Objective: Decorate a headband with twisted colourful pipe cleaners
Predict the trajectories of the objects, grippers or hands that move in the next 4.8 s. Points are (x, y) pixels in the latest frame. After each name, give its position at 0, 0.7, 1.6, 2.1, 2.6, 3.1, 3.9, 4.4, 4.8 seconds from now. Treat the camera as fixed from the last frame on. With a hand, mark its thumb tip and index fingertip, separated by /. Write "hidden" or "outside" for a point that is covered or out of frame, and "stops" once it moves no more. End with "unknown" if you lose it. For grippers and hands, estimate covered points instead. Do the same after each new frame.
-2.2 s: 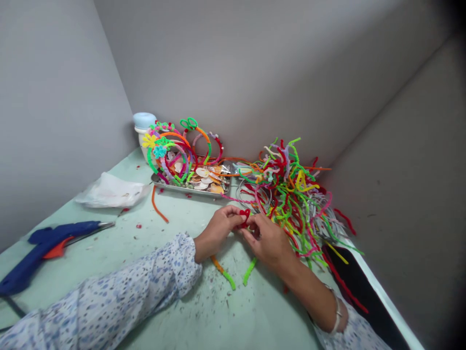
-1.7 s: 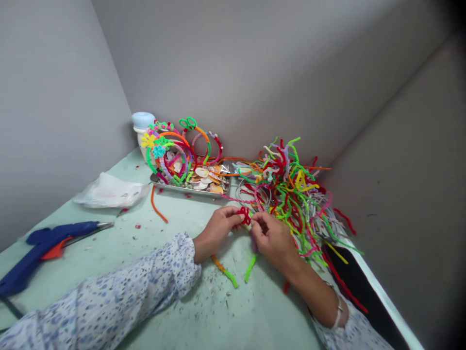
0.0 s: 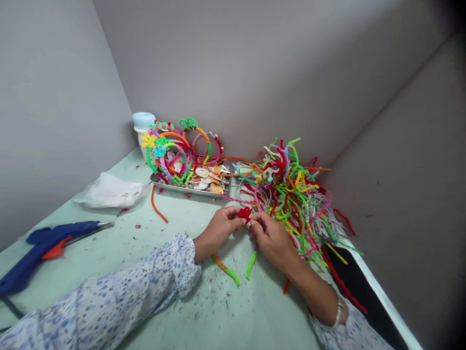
right hand: (254, 223)/(251, 225) (252, 220)/(250, 226) (249, 221)/(246, 218) (252, 217)/(250, 223) (252, 217)/(248, 222) (256, 214)/(250, 214) (247, 222)/(247, 226) (247, 221)/(247, 226) (254, 217)/(253, 218)

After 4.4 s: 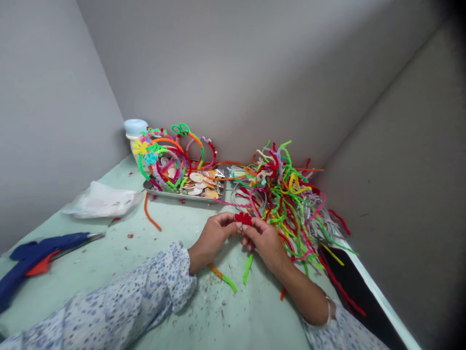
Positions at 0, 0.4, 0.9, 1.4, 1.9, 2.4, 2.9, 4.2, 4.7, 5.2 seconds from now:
red pipe cleaner flower: (243, 219) (243, 222) (243, 225) (242, 227) (242, 229) (246, 227) (244, 227) (244, 217) stops
left hand: (244, 226)/(244, 227) (247, 227)/(245, 228) (245, 230)/(242, 234) (245, 232)/(243, 235) (243, 238)/(243, 240) (244, 232)/(242, 234) (245, 228)/(243, 230) (243, 222)/(242, 225) (243, 227)/(240, 230) (244, 226)/(243, 226)
right hand: (243, 225)/(243, 230) (249, 221)/(248, 221) (249, 226)/(247, 224) (248, 225)/(243, 221) (244, 229)/(242, 231) (254, 217)/(247, 215) (249, 220)/(246, 224) (248, 221)/(247, 226) (246, 222)/(245, 223) (248, 221)/(249, 224)

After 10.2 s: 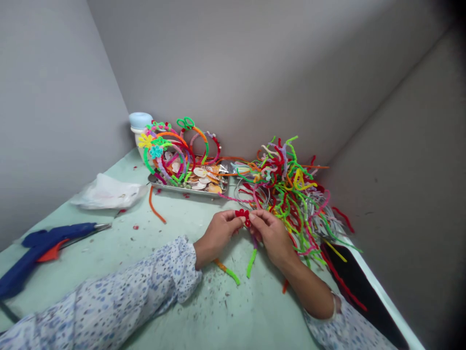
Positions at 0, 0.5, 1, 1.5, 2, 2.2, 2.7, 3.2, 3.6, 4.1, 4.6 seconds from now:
red pipe cleaner flower: (244, 216) (246, 219) (248, 226) (248, 228) (249, 226) (248, 225) (243, 214) stops
left hand: (246, 218)/(245, 225) (248, 222)/(245, 230) (250, 229)/(248, 234) (247, 234)/(252, 236) (249, 230)/(249, 236) (249, 229)/(247, 235) (246, 217)/(244, 224) (246, 220)/(246, 222) (243, 219)/(243, 221) (246, 218)/(245, 222) (245, 221)/(245, 225)

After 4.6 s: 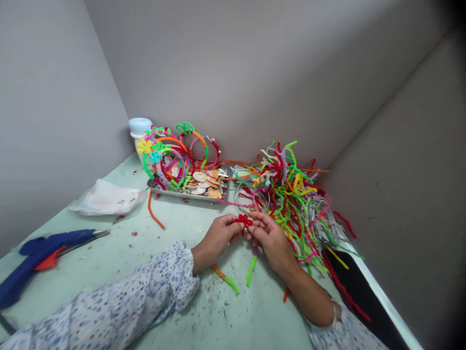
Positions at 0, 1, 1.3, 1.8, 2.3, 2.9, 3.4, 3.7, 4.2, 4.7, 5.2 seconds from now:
right hand: (250, 226)/(249, 216) (247, 224)/(248, 230) (247, 225)/(245, 227) (246, 228)/(245, 226) (248, 227)/(247, 230) stops

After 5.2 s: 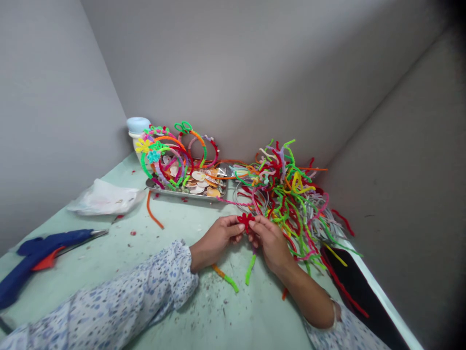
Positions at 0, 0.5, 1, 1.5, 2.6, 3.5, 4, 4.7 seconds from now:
right hand: (251, 221)/(249, 227) (245, 225)/(248, 232) (247, 227)/(246, 221) (249, 222)/(249, 217) (248, 219)/(247, 223) (249, 223)/(249, 226) stops

